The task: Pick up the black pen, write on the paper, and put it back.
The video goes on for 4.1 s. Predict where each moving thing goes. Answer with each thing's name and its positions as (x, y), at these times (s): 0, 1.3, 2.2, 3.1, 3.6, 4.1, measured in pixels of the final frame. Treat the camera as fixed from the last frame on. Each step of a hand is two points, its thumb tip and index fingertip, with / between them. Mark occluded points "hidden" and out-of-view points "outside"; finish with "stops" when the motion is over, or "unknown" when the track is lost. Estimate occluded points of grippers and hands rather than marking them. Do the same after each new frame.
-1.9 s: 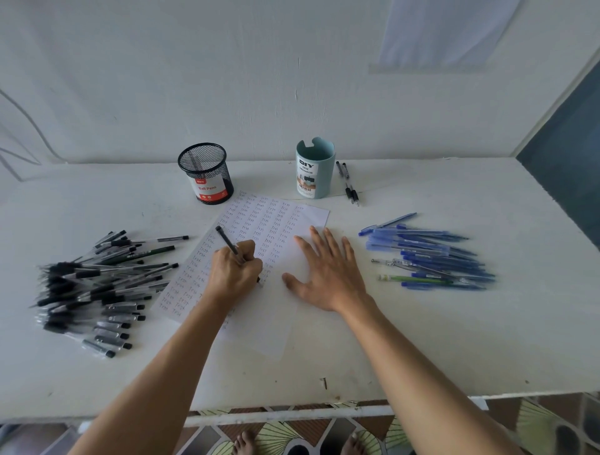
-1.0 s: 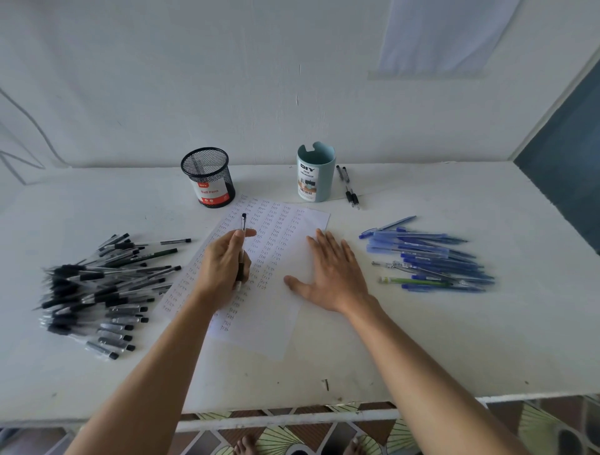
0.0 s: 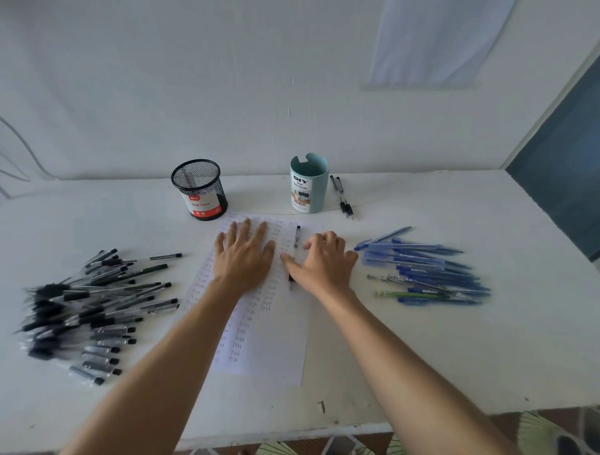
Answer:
black pen with clear barrel: (293, 255) (346, 193) stops
black pen with clear barrel: (152, 258) (152, 258) hidden (220, 259) (217, 263) (213, 280)
white paper sheet with writing: (254, 292) (256, 294) (249, 291) (238, 287) stops
left hand: (270, 240)/(262, 219) (271, 239)/(262, 219) (182, 263)/(180, 244) (219, 211)/(238, 232) (211, 235)/(238, 228) (241, 277)/(231, 284)
right hand: (285, 252)/(307, 245) (349, 200)/(352, 195) (282, 279)/(294, 247) (279, 290)/(292, 250) (279, 287)/(289, 248) (272, 292)/(290, 247)

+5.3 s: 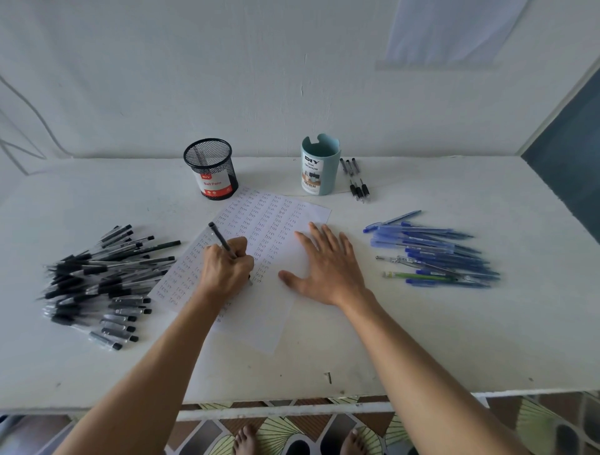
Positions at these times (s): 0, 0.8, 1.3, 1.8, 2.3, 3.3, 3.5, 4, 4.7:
black pen with clear barrel: (229, 250) (232, 250) (225, 241) (237, 239) (298, 236) (354, 179) (377, 171) (366, 173) (367, 177)
white paper sheet with writing: (247, 263) (247, 263) (247, 263) (247, 263) (258, 268) stops
left hand: (242, 267)/(232, 263) (247, 268)/(235, 265) (235, 224)/(237, 231) (238, 221)/(244, 246) (303, 221)/(291, 225) (280, 223)/(273, 201) (280, 223)/(272, 201) (280, 223)/(273, 202) (266, 215)/(260, 205)
right hand: (282, 270)/(300, 227) (282, 270)/(300, 227) (282, 270)/(309, 227) (287, 272)/(309, 228) (305, 270)/(319, 219) (357, 197)/(356, 192) (377, 191)/(377, 193) (367, 181)/(369, 177) (304, 244)/(309, 223)

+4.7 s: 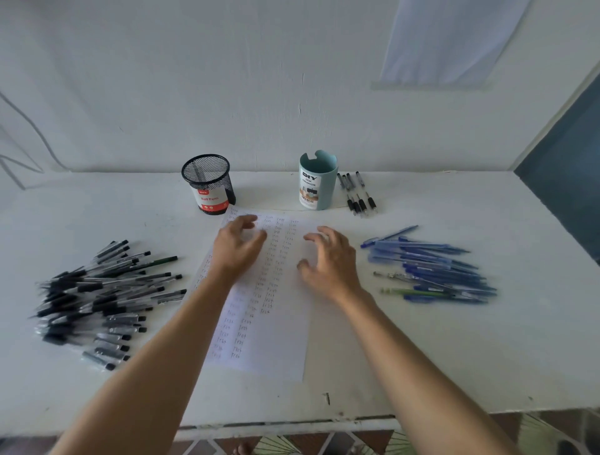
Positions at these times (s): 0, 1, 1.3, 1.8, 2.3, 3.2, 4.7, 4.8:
dark green-black pen: (150, 264) (173, 222) (218, 231) (245, 268) (237, 266) (242, 267) (290, 253) (321, 274)
white paper sheet with writing: (257, 284) (246, 290) (256, 277) (258, 269) stops
left hand: (264, 231)/(258, 220) (178, 225)/(172, 219) (214, 222)/(195, 221) (278, 261)/(262, 262) (254, 281)/(243, 279) (254, 280)/(247, 277) (318, 260)/(307, 279) (346, 284)/(330, 301)
right hand: (302, 260)/(307, 238) (287, 286)/(304, 243) (296, 269)/(309, 242) (292, 271)/(312, 236) (292, 272)/(312, 237) (292, 272)/(312, 237) (344, 260)/(348, 238) (373, 278)/(376, 253)

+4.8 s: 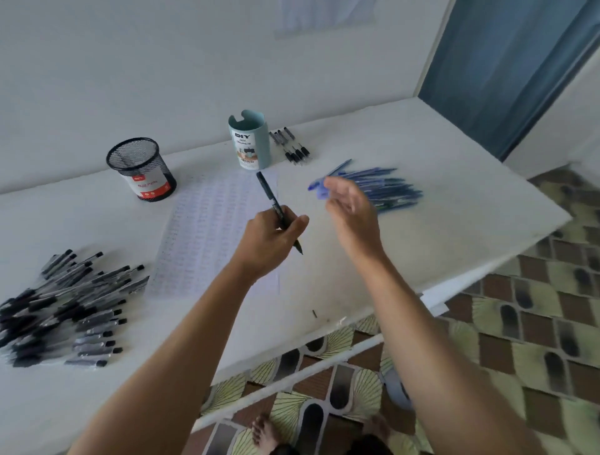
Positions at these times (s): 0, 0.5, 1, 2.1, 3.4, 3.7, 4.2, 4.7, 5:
dark green-black pen: (279, 212) (478, 301) (482, 371) hidden hidden hidden hidden hidden hidden
black pen with clear barrel: (117, 278) hidden hidden hidden hidden hidden hidden (124, 234) (161, 211)
left hand: (304, 216)/(294, 235) (498, 326)/(482, 337) (492, 386)/(479, 390) (450, 381)/(436, 367) (308, 266)/(303, 251) (186, 255)/(184, 243) (142, 275)/(142, 271) (126, 232)/(125, 232) (174, 200)/(172, 200)
right hand: (324, 202)/(322, 181) (548, 306)/(539, 281) (537, 366)/(524, 346) (461, 372)/(460, 357) (335, 262)/(317, 239) (242, 245)/(234, 221) stops

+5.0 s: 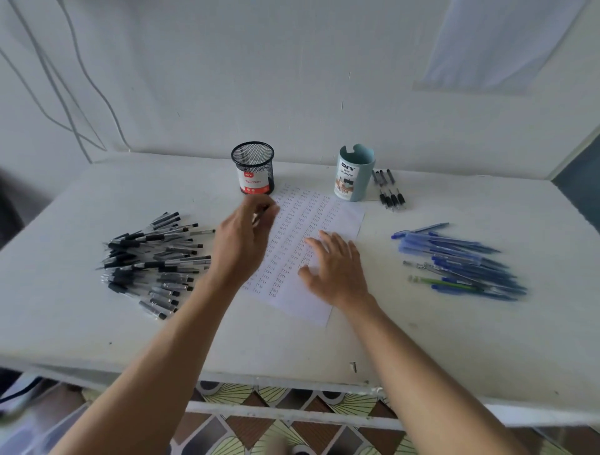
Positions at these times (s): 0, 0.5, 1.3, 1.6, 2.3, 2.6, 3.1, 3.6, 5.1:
black pen with clear barrel: (260, 212) (277, 254) (283, 244) (272, 245) (278, 239) (278, 240) (280, 240) (282, 239) (326, 236)
left hand: (272, 206)/(270, 204) (279, 200)/(295, 201) (307, 235)/(303, 234) (299, 243)/(289, 250) (285, 257)/(283, 253) (286, 257)/(284, 252) (288, 257)/(287, 252) (291, 257)/(287, 252) (335, 228)/(323, 222)
right hand: (304, 267)/(308, 237) (331, 255)/(334, 228) (334, 262)/(338, 236) (334, 262)/(339, 235) (336, 265)/(338, 238) (336, 265)/(337, 237) (335, 265)/(337, 238) (335, 264)/(337, 238) (347, 257)/(348, 234)

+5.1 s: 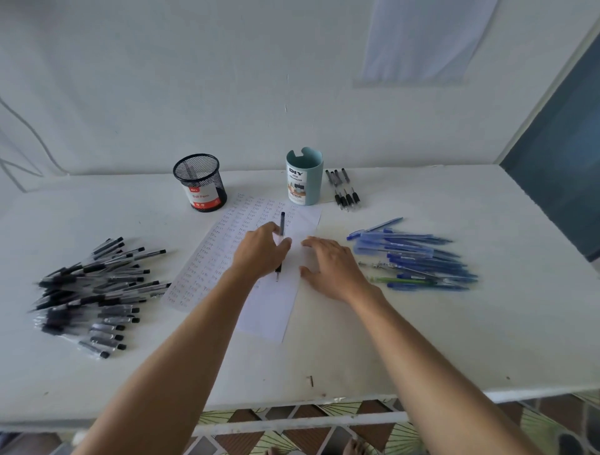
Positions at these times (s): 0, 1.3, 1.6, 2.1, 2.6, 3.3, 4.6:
black pen with clear barrel: (280, 245) (363, 179) (354, 180) (342, 188) stops
black pen with clear barrel: (139, 257) (139, 257) (139, 257) (139, 257) (162, 248) (206, 230) (210, 254)
left hand: (288, 236)/(277, 230) (273, 226)/(268, 210) (274, 226)/(268, 210) (235, 218)/(239, 203) (153, 266)/(153, 262) (195, 206)/(229, 231) (231, 269)/(220, 267)
right hand: (302, 264)/(304, 240) (366, 190)/(367, 179) (354, 187)/(359, 179) (296, 240)/(292, 228) (285, 259)/(286, 236) (278, 268)/(294, 240) (274, 269)/(292, 234)

